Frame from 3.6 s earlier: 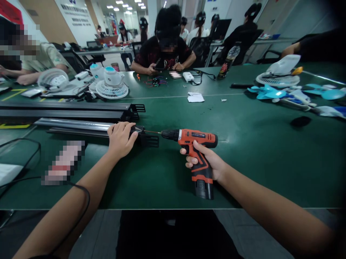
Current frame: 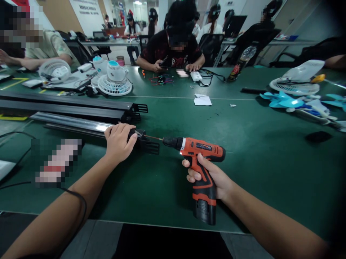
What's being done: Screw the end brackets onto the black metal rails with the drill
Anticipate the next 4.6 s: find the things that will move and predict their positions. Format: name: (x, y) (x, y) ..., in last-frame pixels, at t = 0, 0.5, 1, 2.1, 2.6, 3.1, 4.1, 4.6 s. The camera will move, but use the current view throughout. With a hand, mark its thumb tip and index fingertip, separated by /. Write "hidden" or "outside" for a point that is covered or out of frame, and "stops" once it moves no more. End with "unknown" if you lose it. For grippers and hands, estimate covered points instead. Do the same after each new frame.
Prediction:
right hand: (197, 154)/(187, 161) (197, 154)/(187, 162) (196, 155)/(186, 164) (205, 149)/(186, 161) (195, 157)/(179, 163) (196, 157)/(185, 164) stops

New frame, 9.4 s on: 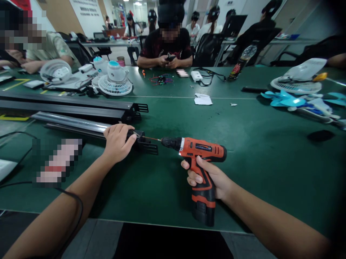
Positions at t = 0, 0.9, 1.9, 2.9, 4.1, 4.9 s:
right hand: (196, 156)/(187, 165) (197, 157)/(185, 167) (200, 155)/(182, 165) (198, 160)/(179, 163) (197, 157)/(188, 167) (196, 159)/(187, 167)

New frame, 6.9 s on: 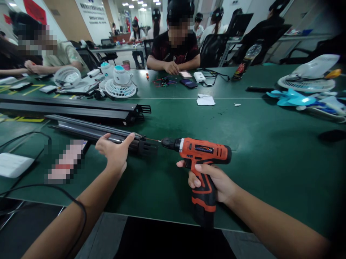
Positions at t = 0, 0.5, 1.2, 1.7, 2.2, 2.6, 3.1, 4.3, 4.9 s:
orange and black cordless drill: (199, 160) (199, 161) (204, 164) (205, 163) (202, 165) (201, 167) (200, 166) stops
right hand: (193, 165)/(180, 166) (196, 157)/(183, 165) (195, 162)/(192, 169) (195, 161)/(189, 166) (197, 168)/(184, 171) (197, 170)/(183, 176) (191, 167)/(186, 177) (195, 164)/(185, 173) (195, 163)/(188, 172)

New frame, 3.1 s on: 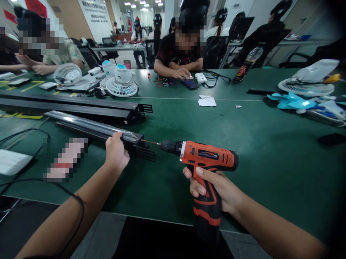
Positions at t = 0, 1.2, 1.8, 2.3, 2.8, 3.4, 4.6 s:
orange and black cordless drill: (203, 166) (203, 164) (202, 164) (203, 164) (203, 164) (204, 164) (212, 161)
right hand: (194, 167)/(188, 177) (197, 165)/(187, 174) (198, 164)/(190, 172) (198, 163)/(190, 175) (199, 163)/(190, 174) (199, 162)/(190, 174) (208, 157)/(196, 168)

